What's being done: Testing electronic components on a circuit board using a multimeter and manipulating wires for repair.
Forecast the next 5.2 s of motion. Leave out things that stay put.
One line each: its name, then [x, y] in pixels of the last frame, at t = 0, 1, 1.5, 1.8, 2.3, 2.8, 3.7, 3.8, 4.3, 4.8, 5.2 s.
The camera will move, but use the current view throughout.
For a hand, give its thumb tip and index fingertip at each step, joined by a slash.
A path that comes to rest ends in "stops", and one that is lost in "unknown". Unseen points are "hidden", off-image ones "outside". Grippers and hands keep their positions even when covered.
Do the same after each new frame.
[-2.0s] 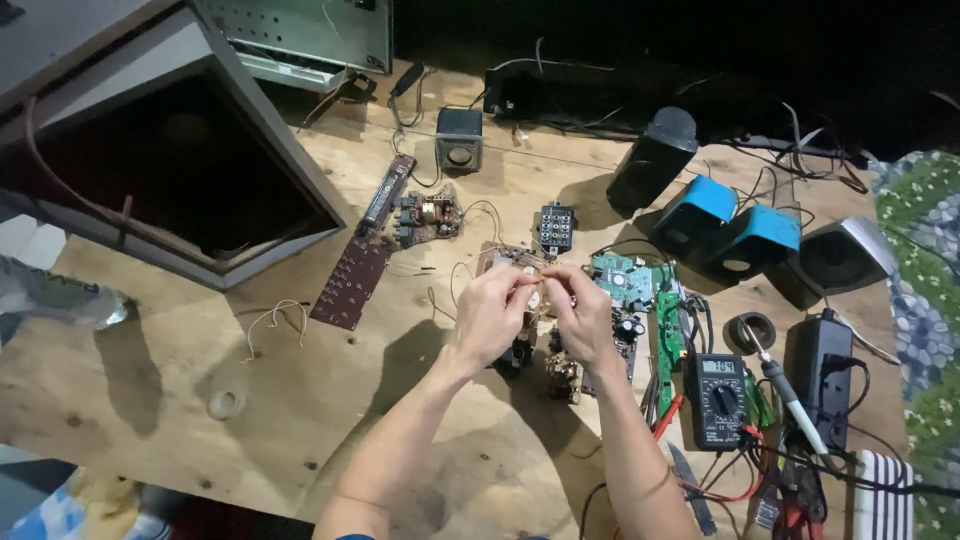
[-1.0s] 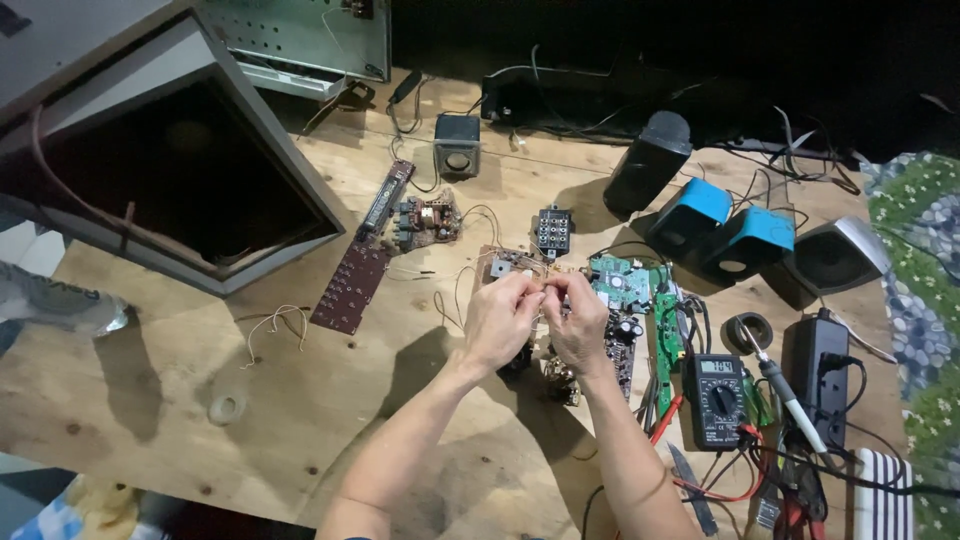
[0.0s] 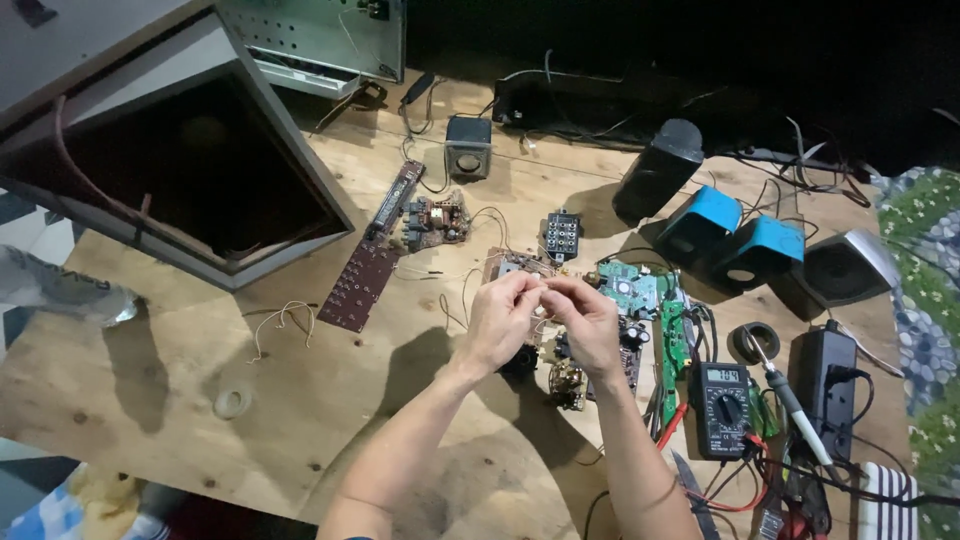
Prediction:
thin orange wire: [542, 287] [548, 303] [545, 308] [544, 310] [536, 302] [538, 308] [539, 297] [539, 297] [530, 292] [528, 293] [522, 292]
left hand: [544, 287]/[546, 301] [546, 302]/[543, 307] [546, 317]/[544, 320] [542, 317]/[541, 319] [531, 305]/[528, 307] [537, 314]/[534, 315] [532, 304]/[532, 305] [537, 304]/[535, 306] [525, 295]/[522, 295] stops
right hand: [539, 292]/[536, 282] [551, 301]/[559, 296] [544, 314]/[556, 303] [539, 316]/[553, 307] [533, 307]/[547, 290] [528, 316]/[539, 305] [543, 297]/[548, 285] [544, 294]/[550, 282] [570, 287]/[569, 279] [841, 313]/[830, 286] [682, 290]/[679, 279]

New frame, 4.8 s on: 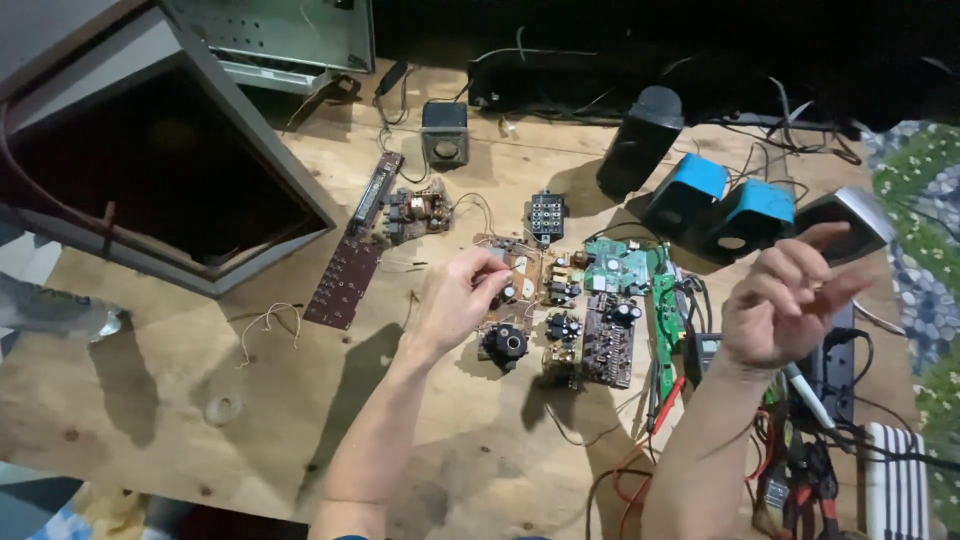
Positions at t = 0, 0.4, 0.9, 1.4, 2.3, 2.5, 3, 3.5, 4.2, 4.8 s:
thin orange wire: [511, 272] [505, 271] [508, 279] [504, 287] [474, 263] [475, 262] [494, 264] [504, 240] [493, 247] [504, 243]
left hand: [506, 273]/[507, 279] [502, 276]/[503, 275] [506, 286]/[505, 285] [500, 288]/[501, 285] [475, 267]/[476, 265] [476, 268]/[476, 267] [491, 271]/[492, 268] [502, 246]/[504, 241] [491, 251]/[493, 244] [499, 248]/[502, 245]
right hand: [832, 267]/[817, 239] [667, 257]/[664, 245] [661, 278]/[656, 265] [618, 292]/[614, 280] [518, 250]/[521, 247] [520, 251]/[526, 251] [521, 244]/[522, 235] [541, 244]/[536, 234] [509, 268]/[505, 270] [517, 249]/[515, 239]

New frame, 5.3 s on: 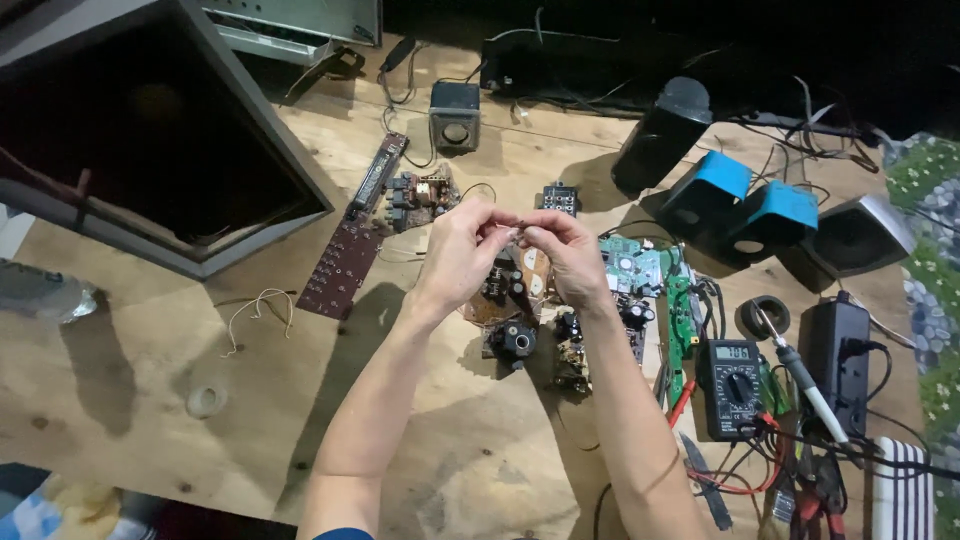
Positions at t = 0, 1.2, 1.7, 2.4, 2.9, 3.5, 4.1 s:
thin orange wire: [514, 226] [503, 233] [498, 235] [501, 232] [466, 231] [506, 233] [499, 236]
left hand: [514, 232]/[518, 221] [502, 236]/[500, 239] [492, 236]/[493, 244] [496, 233]/[495, 242] [456, 229]/[463, 237] [515, 233]/[515, 229] [497, 235]/[497, 246]
right hand: [524, 230]/[522, 215] [506, 241]/[506, 231] [501, 244]/[501, 234] [505, 240]/[505, 232] [526, 227]/[524, 224] [512, 233]/[517, 231] [502, 242]/[503, 236]

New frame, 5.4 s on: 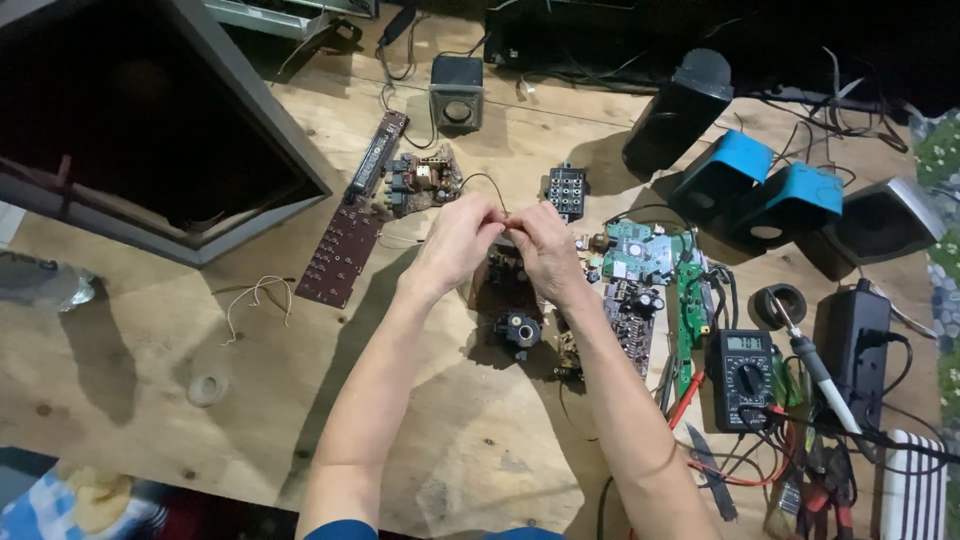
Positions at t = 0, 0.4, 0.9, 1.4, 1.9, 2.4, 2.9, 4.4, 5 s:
roll of black electrical tape: [777, 306] [777, 306] [777, 306] [777, 306] [777, 306] [777, 306] [777, 306] [788, 298] [779, 266]
thin orange wire: [502, 224] [504, 225] [508, 223] [493, 219] [484, 234] [478, 244] [483, 240] [478, 245] [473, 241]
left hand: [498, 227]/[500, 225] [502, 227]/[502, 225] [505, 226]/[505, 225] [489, 220]/[485, 223] [483, 234]/[481, 233] [478, 246]/[478, 248] [480, 243]/[483, 239] [477, 245]/[479, 247] [474, 239]/[476, 242]
right hand: [504, 229]/[504, 228] [509, 228]/[511, 228] [512, 227]/[512, 229] [526, 222]/[526, 208] [494, 243]/[493, 233] [489, 250]/[490, 246] [488, 246]/[492, 245] [806, 292]/[815, 289] [801, 271]/[814, 254]

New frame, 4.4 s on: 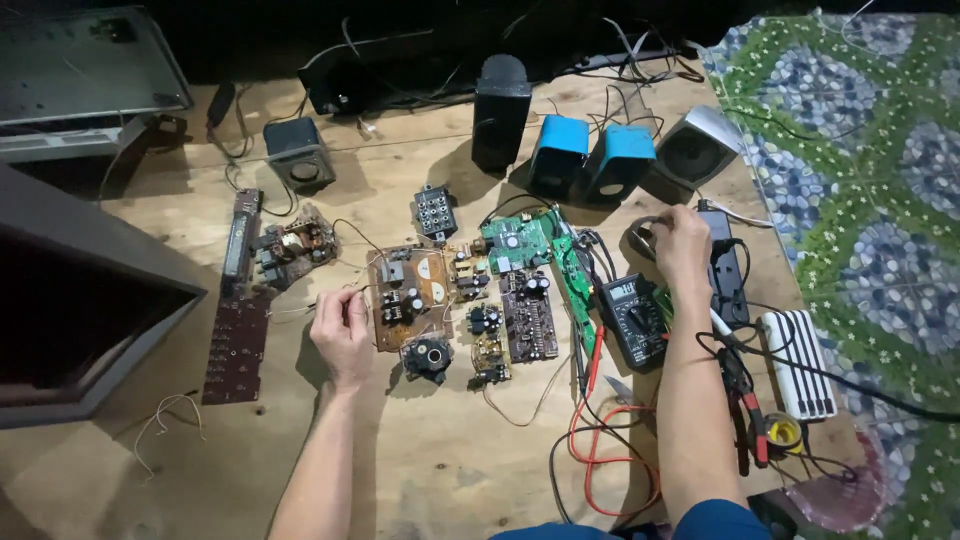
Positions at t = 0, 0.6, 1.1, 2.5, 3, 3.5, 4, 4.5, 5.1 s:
roll of black electrical tape: [648, 235] [619, 218] [373, 282] [340, 284] [335, 286] [338, 285] [342, 285] [346, 270] [348, 275]
thin orange wire: [357, 293] [349, 292] [350, 259] [326, 252] [321, 249] hidden hidden hidden hidden
thin dark wire: [358, 233] [349, 228] [340, 224] [337, 216] [333, 215] [335, 216] stops
left hand: [356, 293]/[358, 294] [348, 290]/[351, 292] [350, 260]/[355, 261] [328, 250]/[335, 254] [320, 250]/[327, 251] [321, 255]/[327, 254] [324, 258]/[331, 258] [324, 243]/[330, 243] [322, 250]/[329, 248]
right hand: [656, 228]/[662, 223] [634, 217]/[636, 200] [386, 270]/[390, 253] [358, 293]/[350, 267] [351, 298]/[350, 278] [350, 303]/[349, 278] [353, 301]/[357, 288] [353, 291]/[359, 270] [355, 296]/[356, 272]

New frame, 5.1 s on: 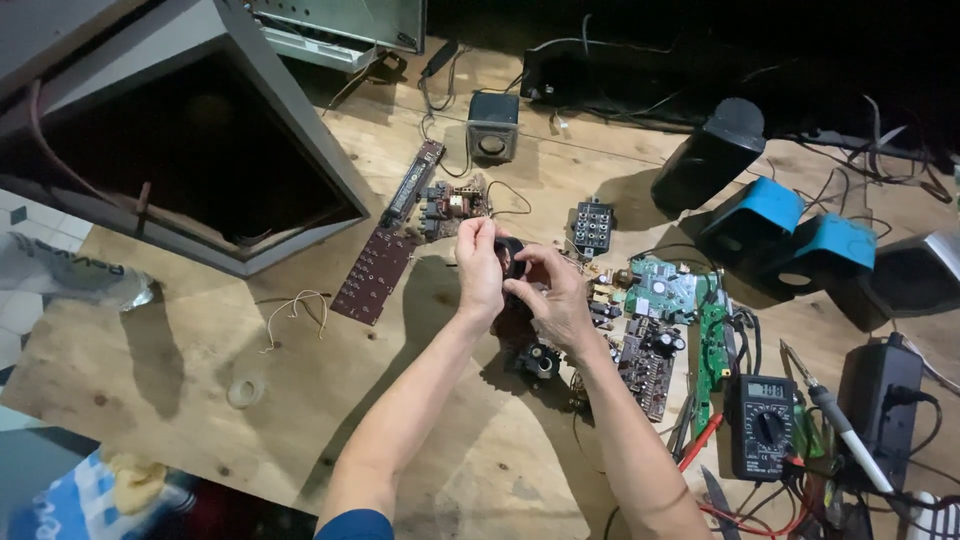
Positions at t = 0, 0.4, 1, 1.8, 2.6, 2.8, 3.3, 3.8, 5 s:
roll of black electrical tape: [510, 258] [512, 259] [513, 258] [509, 258] [508, 253] [511, 252] [532, 266] [525, 264] [523, 266]
thin orange wire: hidden hidden hidden hidden [490, 216] [494, 218] [526, 234] [517, 227] [516, 229]
left hand: [486, 222]/[492, 223] [491, 226]/[496, 227] [493, 225]/[499, 226] [489, 223]/[494, 224] [481, 219]/[487, 219] [489, 222]/[495, 221] [520, 235]/[522, 236] [509, 234]/[512, 233] [508, 235]/[512, 235]
right hand: [507, 279]/[519, 258] [507, 281]/[519, 268] [507, 279]/[521, 261] [514, 275]/[520, 258] [535, 263]/[534, 263] stops

